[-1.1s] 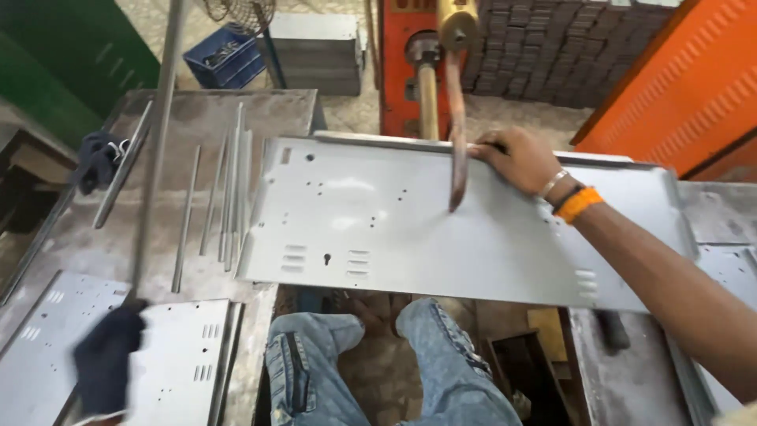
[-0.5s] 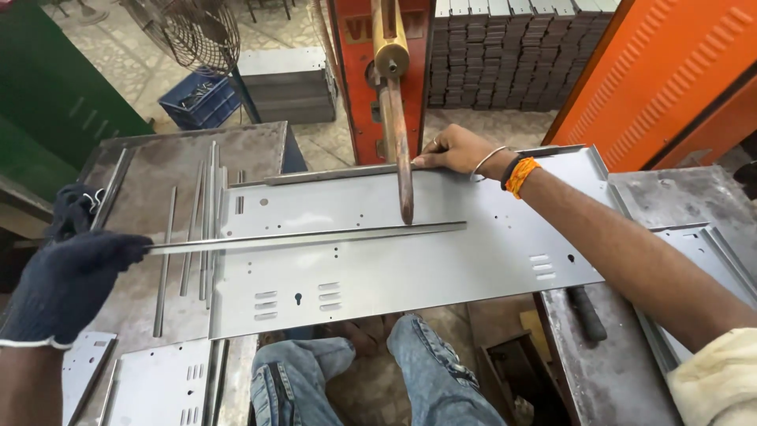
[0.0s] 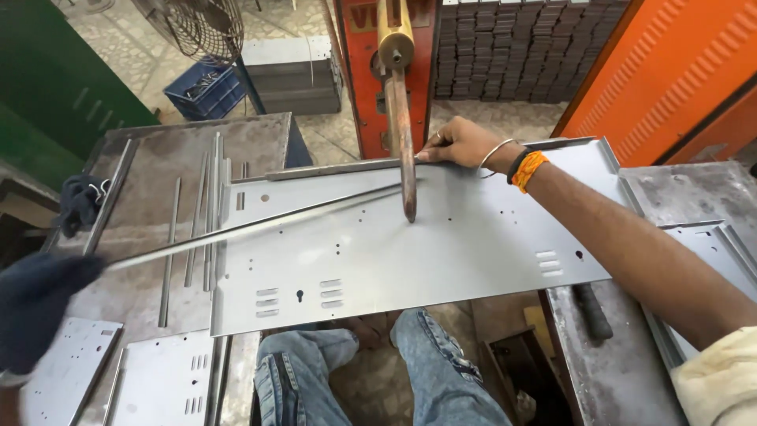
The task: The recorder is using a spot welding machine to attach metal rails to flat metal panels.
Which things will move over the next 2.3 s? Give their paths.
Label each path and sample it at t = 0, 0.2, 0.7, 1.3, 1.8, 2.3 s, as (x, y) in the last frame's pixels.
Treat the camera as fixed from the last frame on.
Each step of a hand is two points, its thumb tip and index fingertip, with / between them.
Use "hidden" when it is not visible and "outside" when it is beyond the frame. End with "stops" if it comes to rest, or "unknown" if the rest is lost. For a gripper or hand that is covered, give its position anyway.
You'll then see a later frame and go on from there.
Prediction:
long thin metal rail: (270, 221) (392, 206) (404, 172) (406, 166) (405, 168) (416, 167)
left hand: (100, 271)/(104, 267) (246, 222)/(236, 220) (267, 187)/(258, 179) (262, 182)/(261, 181) (252, 178)/(265, 160) (283, 190)/(279, 184)
right hand: (422, 159)/(422, 157) (420, 161)/(423, 161) (424, 168)/(424, 158) (428, 164)/(424, 156) (429, 165)/(425, 157) (447, 162)/(445, 153)

